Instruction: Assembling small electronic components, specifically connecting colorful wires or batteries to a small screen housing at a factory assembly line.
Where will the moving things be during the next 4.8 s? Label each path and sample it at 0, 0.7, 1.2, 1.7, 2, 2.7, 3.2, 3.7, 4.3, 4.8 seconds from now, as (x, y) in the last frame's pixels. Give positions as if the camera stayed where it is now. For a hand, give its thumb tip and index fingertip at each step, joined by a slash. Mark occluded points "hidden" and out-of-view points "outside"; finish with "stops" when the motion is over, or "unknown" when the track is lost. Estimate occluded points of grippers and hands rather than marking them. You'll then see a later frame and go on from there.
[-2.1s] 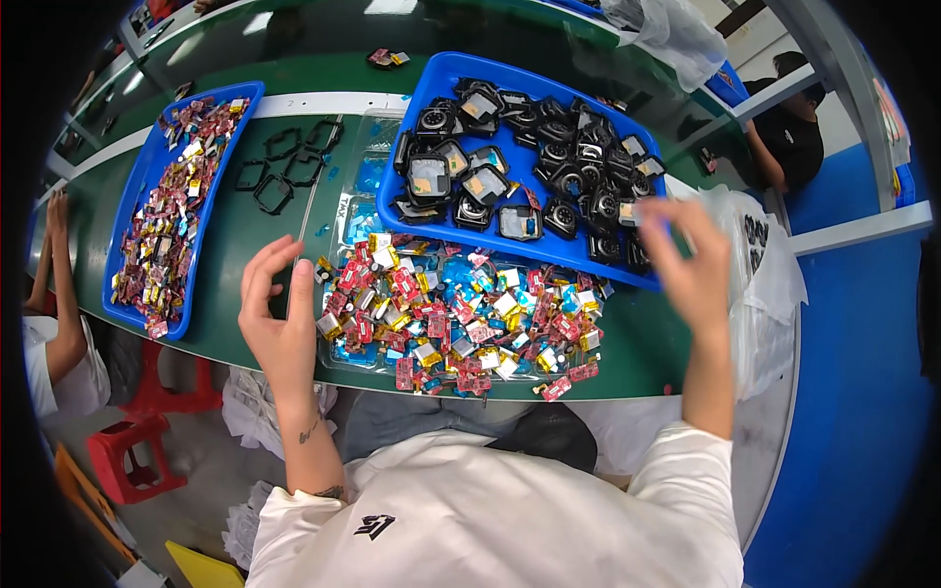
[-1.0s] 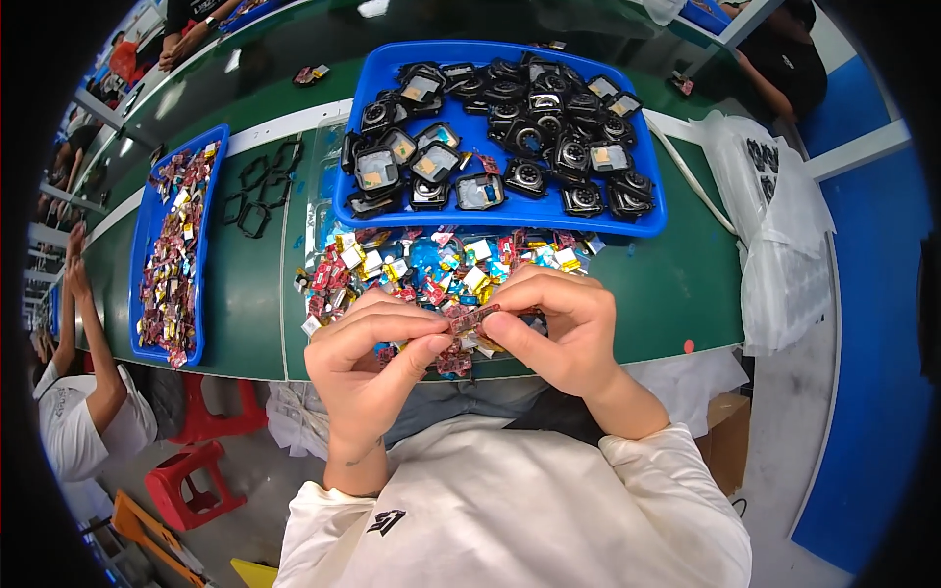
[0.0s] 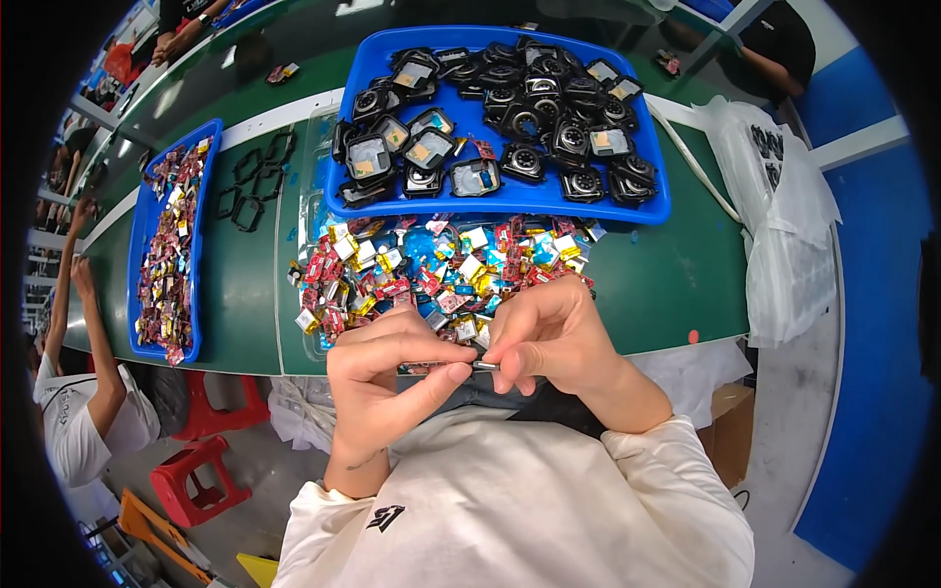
red circuit board with battery: (473, 365) (475, 361) (461, 360) (475, 382) (434, 341) (385, 378) (395, 361) (420, 362) (453, 362) (474, 372)
left hand: (466, 364)/(462, 352) (464, 361)/(459, 353) (454, 368)/(446, 362) (470, 385)/(465, 377) (423, 350)/(413, 347) (386, 373)/(376, 365) (391, 358)/(380, 352) (416, 363)/(407, 357) (446, 364)/(443, 356) (461, 375)/(455, 372)
right hand: (497, 361)/(499, 356) (489, 353)/(485, 358) (487, 352)/(481, 343) (511, 298)/(510, 285) (647, 268)/(657, 258) (622, 422)/(625, 421) (600, 410)/(604, 409) (585, 404)/(590, 402) (543, 376)/(549, 372) (561, 390)/(568, 384)

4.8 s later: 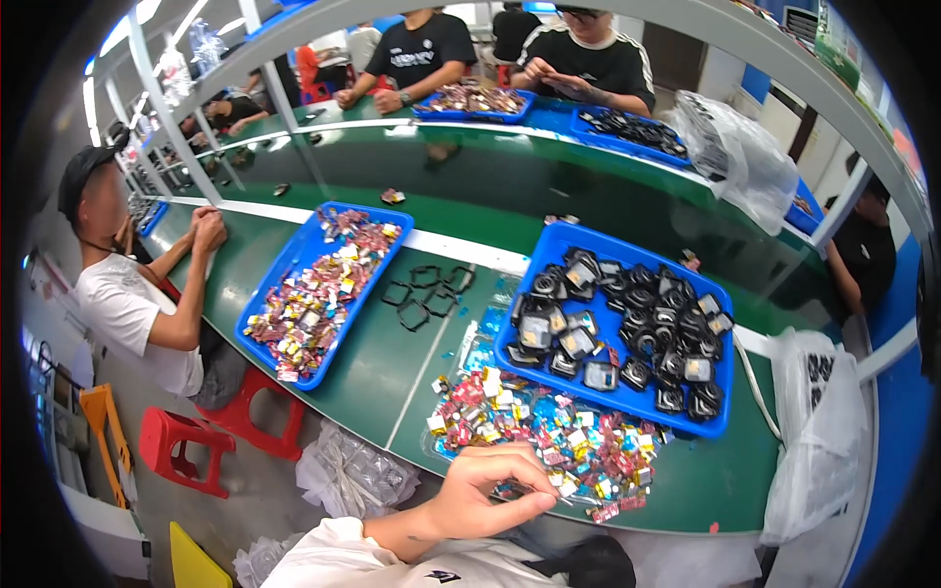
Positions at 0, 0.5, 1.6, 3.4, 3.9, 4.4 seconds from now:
red circuit board with battery: (560, 498) (500, 479) (536, 463) (568, 466) (571, 489) (733, 251)
black watch housing: hidden hidden (567, 455) (578, 467) (580, 480) (739, 257)
left hand: (549, 498)/(547, 494) (491, 478)/(489, 475) (555, 464)/(553, 459) (555, 472)/(545, 450) (555, 489)/(552, 480) (496, 437)/(496, 398)
right hand: (581, 554)/(589, 551) outside (572, 461)/(569, 431) (578, 470)/(580, 451) (591, 499)/(579, 488) (753, 277)/(747, 263)

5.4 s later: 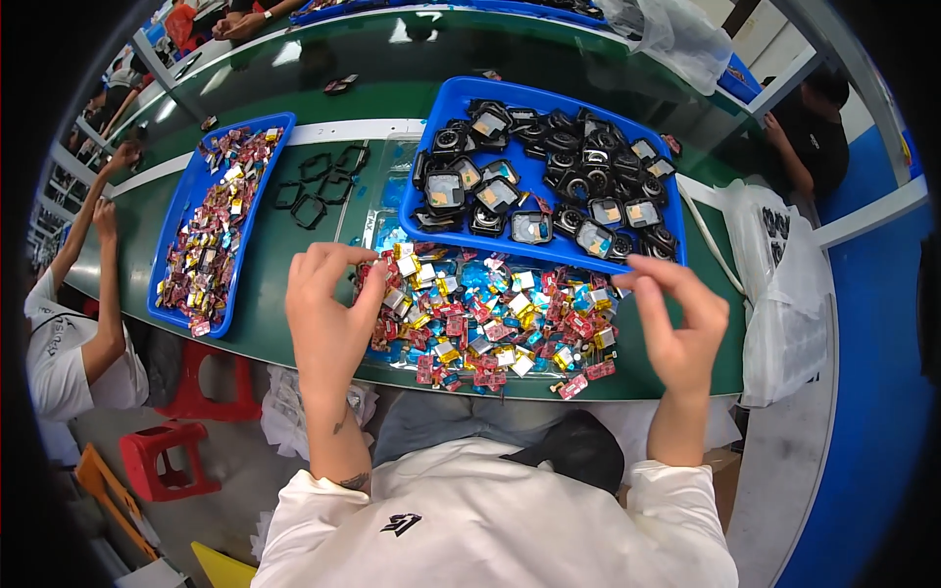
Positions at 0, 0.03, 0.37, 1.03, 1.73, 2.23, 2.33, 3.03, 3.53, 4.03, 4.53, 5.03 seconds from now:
red circuit board with battery: (620, 287) (607, 289) (540, 320) (508, 330) (513, 352) (501, 358) (511, 362) (521, 387) (500, 363) (499, 367) (495, 344) (482, 339)
black watch housing: (594, 240) (594, 240) (594, 240) (594, 240) (594, 240) (594, 240) (594, 240) (594, 240) (594, 240) (620, 236) (539, 293) (522, 306)
left hand: (378, 271)/(372, 262) (370, 266)/(367, 259) (350, 246)/(338, 226) (498, 348)/(496, 328) (500, 359)/(491, 331) (506, 366)/(503, 343) (508, 370)/(508, 351) (516, 386)/(513, 375) (497, 366)/(495, 361) (497, 371)/(495, 363) (533, 342)/(527, 334) (515, 325)/(513, 319)
right hand: (650, 273)/(645, 258) (634, 281)/(630, 265) (557, 321)/(552, 304) (522, 355)/(522, 334) (533, 345)/(535, 338) (536, 348)/(534, 334) (534, 351)/(531, 337) (543, 370)/(534, 381) (606, 293)/(605, 273) (632, 234)/(631, 219) (552, 295)/(546, 261) (538, 303)/(529, 261)

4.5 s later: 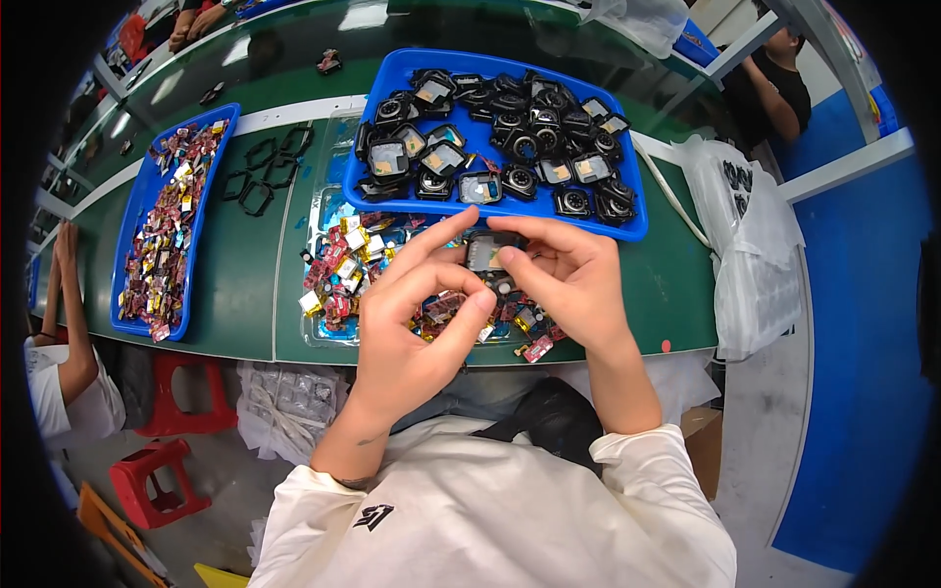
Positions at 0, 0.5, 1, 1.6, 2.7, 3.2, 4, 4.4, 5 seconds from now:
red circuit board with battery: (448, 306) (436, 304) (416, 296) (404, 290) (414, 295) (412, 297) (415, 304) (420, 305) (447, 295)
black watch housing: (493, 251) (476, 265) (464, 257) (453, 257) (468, 271) (465, 269) (463, 283) (468, 280) (484, 280)
left hand: (488, 300)/(481, 292) (469, 286)/(466, 280) (444, 277)/(442, 266) (435, 272)/(431, 264) (442, 279)/(440, 270) (445, 280)/(444, 271) (450, 285)/(444, 280) (453, 283)/(448, 280) (461, 296)/(453, 283)
right hand: (506, 252)/(496, 217) (492, 261)/(478, 218) (496, 272)/(502, 243) (474, 298)/(477, 272) (533, 240)/(533, 206) (495, 271)/(487, 225) (473, 293)/(465, 256) (478, 291)/(471, 258) (491, 276)/(488, 253)

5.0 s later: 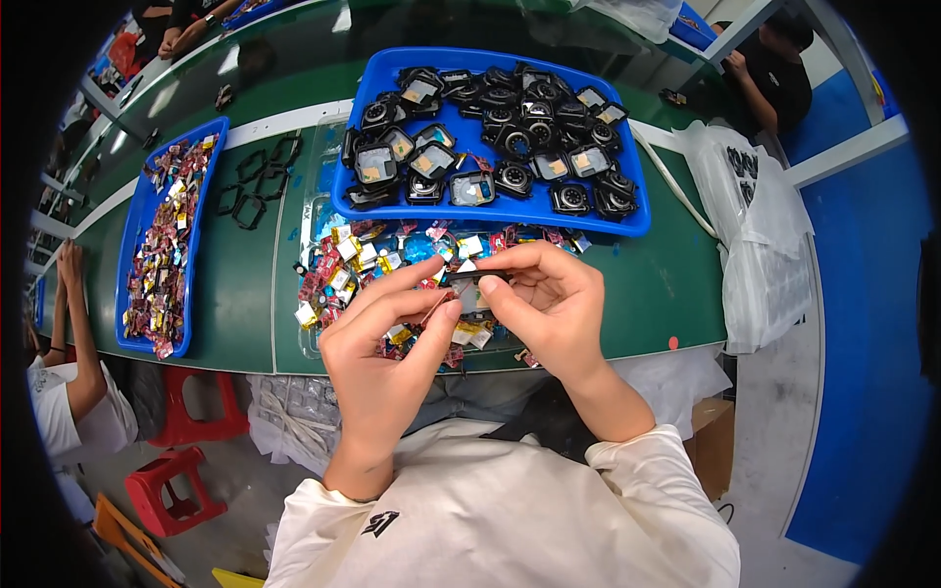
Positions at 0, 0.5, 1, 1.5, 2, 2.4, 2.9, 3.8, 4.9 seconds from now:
red circuit board with battery: (440, 306) (467, 316) (468, 308) (470, 297) (463, 294) (446, 315) (580, 42) hidden hidden
black watch housing: (475, 290) (492, 300) (489, 308) (489, 299) (483, 293) (449, 305) (587, 38) hidden hidden
left hand: (454, 306)/(445, 292) (462, 326)/(459, 303) (454, 318)/(439, 306) (454, 314)/(435, 296) (450, 320)/(441, 302) (437, 327)/(430, 305) (244, 309)/(240, 288) (269, 297)/(270, 287) (271, 292)/(270, 275)
right hand: (484, 284)/(480, 260) (484, 294)/(491, 272) (474, 314)/(485, 287) (473, 309)/(484, 288) (472, 305)/(476, 282) (474, 327)/(461, 309) (601, 44)/(592, 40) (599, 61)/(598, 68) (643, 85)/(660, 83)

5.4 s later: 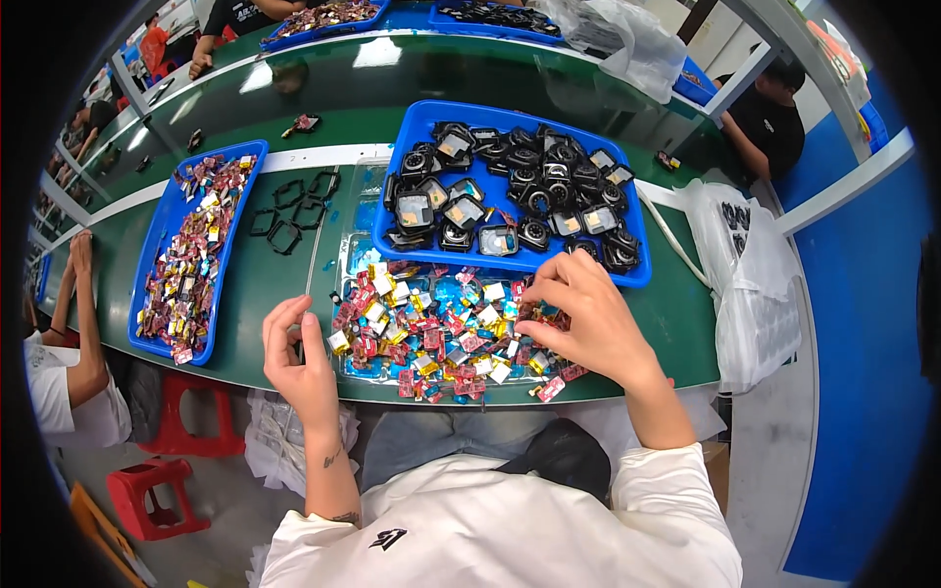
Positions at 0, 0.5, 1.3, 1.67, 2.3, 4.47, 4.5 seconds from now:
red circuit board with battery: hidden (476, 371) (473, 376) (465, 390) (453, 394) (508, 405) (505, 404)
left hand: (307, 314)/(307, 301) (455, 367)/(450, 332) (458, 390)/(445, 376) (480, 400)/(475, 383) (469, 402)/(467, 387) (488, 414)/(491, 402) (488, 409)/(492, 398)
right hand: (532, 322)/(535, 296) (490, 365)/(487, 302) (495, 382)/(487, 363) (500, 388)/(498, 375) (497, 401)/(495, 392) (528, 397)/(541, 382) (527, 393)/(541, 381)

